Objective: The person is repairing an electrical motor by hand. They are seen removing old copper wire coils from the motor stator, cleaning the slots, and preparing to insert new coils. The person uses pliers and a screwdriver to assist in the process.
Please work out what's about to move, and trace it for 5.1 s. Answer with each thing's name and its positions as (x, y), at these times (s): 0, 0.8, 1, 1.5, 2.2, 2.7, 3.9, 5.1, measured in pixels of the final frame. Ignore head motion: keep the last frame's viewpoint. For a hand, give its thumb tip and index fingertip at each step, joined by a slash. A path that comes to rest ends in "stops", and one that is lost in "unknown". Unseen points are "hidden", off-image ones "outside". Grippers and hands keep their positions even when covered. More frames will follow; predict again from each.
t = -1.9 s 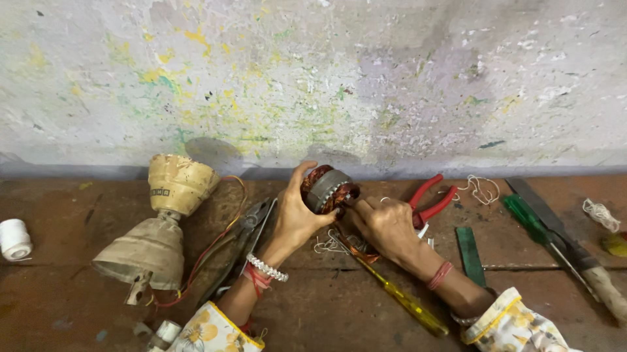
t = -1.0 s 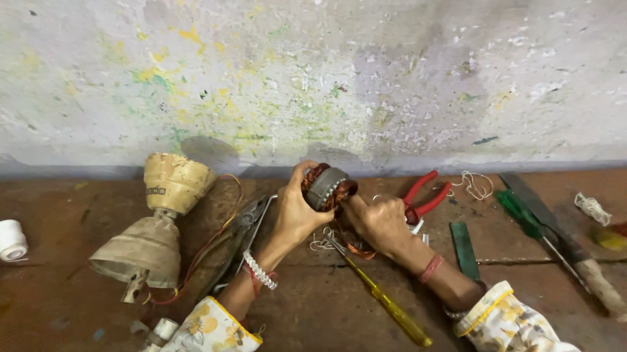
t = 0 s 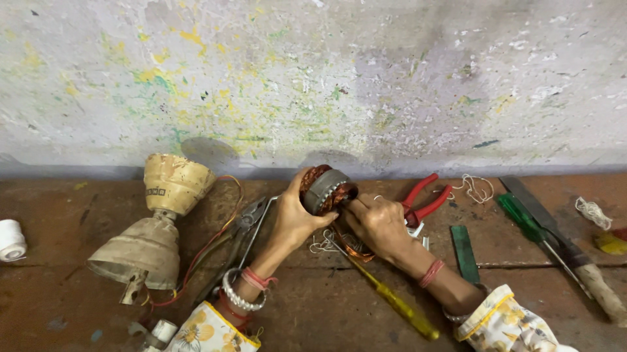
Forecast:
left hand: (337, 215)/(317, 170) (334, 213)/(317, 185) (334, 214)/(321, 186) (331, 210)/(320, 182) (335, 212)/(321, 183) (333, 212)/(318, 186) (318, 219)/(310, 181) (325, 202)/(313, 185)
right hand: (350, 214)/(351, 206) (350, 216)/(356, 211) (349, 215)/(356, 211) (348, 219)/(356, 217) (352, 215)/(358, 208) (347, 212)/(353, 209) (354, 208)/(360, 199) (337, 232)/(347, 228)

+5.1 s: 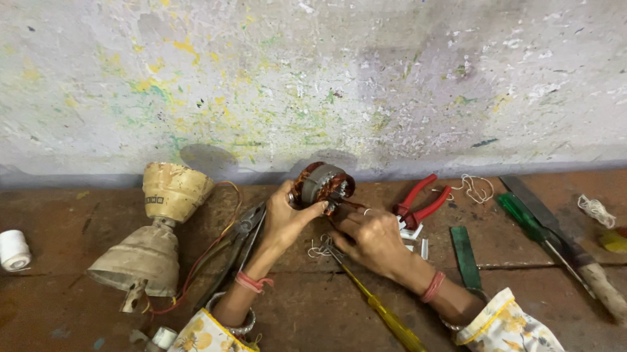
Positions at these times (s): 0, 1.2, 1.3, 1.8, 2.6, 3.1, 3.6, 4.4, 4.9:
left hand: (322, 205)/(310, 188) (328, 217)/(304, 172) (331, 227)/(311, 162) (334, 219)/(313, 177) (326, 201)/(301, 174) (328, 198)/(311, 175) (327, 196)/(310, 173) (330, 198)/(305, 172) (331, 201)/(308, 174)
right hand: (335, 235)/(346, 231) (351, 220)/(353, 174) (354, 219)/(353, 173) (356, 217)/(348, 176) (337, 230)/(338, 217) (339, 225)/(341, 217) (345, 225)/(347, 225) (338, 227)/(343, 218) (340, 226)/(344, 217)

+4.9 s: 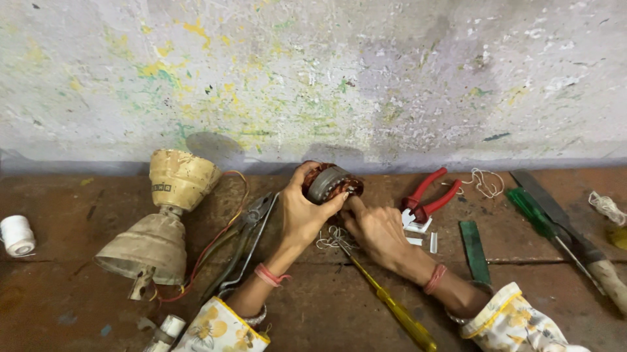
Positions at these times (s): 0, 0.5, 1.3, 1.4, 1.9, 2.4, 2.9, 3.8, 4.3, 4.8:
motor stator with copper coils: (331, 185) (332, 185) (332, 189) (334, 191) (339, 195) (337, 193) (340, 195) (333, 189) (339, 187) (341, 184)
left hand: (343, 194)/(320, 166) (344, 192)/(321, 165) (349, 203)/(319, 168) (350, 207)/(320, 168) (353, 215)/(332, 171) (348, 210)/(330, 174) (354, 215)/(337, 180) (346, 202)/(330, 172) (349, 204)/(336, 173) (351, 202)/(339, 172)
right hand: (350, 220)/(354, 210) (351, 217)/(354, 207) (347, 220)/(351, 210) (346, 219)/(368, 218) (351, 224)/(361, 220) (351, 224)/(355, 209) (352, 224)/(361, 219) (350, 225)/(355, 215) (352, 219)/(359, 211) (357, 216)/(363, 209)

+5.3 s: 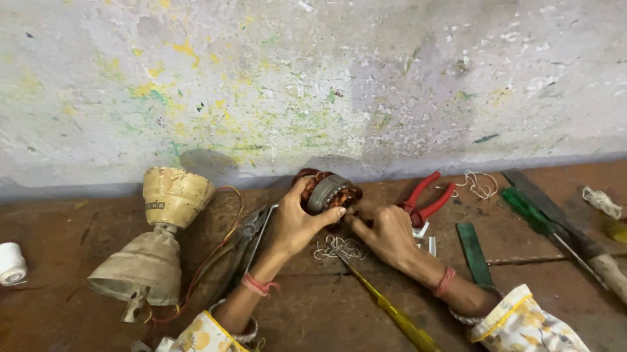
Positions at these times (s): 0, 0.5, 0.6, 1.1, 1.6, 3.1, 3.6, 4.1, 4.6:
right hand: (352, 218)/(352, 211) (352, 224)/(350, 214) (351, 223)/(347, 213) (346, 216)/(347, 211) (348, 226)/(348, 217) (350, 221)/(366, 226) (351, 216)/(349, 211) (349, 218)/(351, 213) (354, 219)/(357, 214)

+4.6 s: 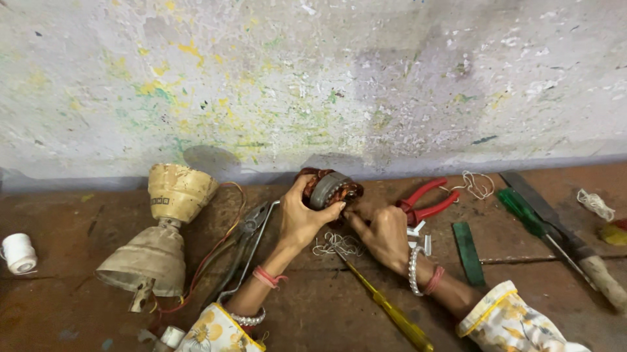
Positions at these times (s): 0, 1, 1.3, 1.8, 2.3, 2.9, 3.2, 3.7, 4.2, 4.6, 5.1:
left hand: (341, 204)/(325, 178) (345, 208)/(328, 177) (346, 208)/(331, 180) (346, 205)/(333, 180) (340, 204)/(312, 169) (350, 217)/(333, 179) (342, 214)/(333, 181) (343, 213)/(334, 185) (340, 214)/(330, 182) (341, 213)/(327, 180) (349, 214)/(334, 182)
right hand: (352, 216)/(356, 212) (349, 213)/(355, 211) (352, 207)/(360, 204) (355, 201)/(360, 198) (350, 216)/(353, 205) (354, 215)/(358, 212) (353, 202)/(357, 203) (353, 200)/(356, 197) (354, 220)/(356, 210) (351, 216)/(357, 210) (356, 213)/(357, 202)

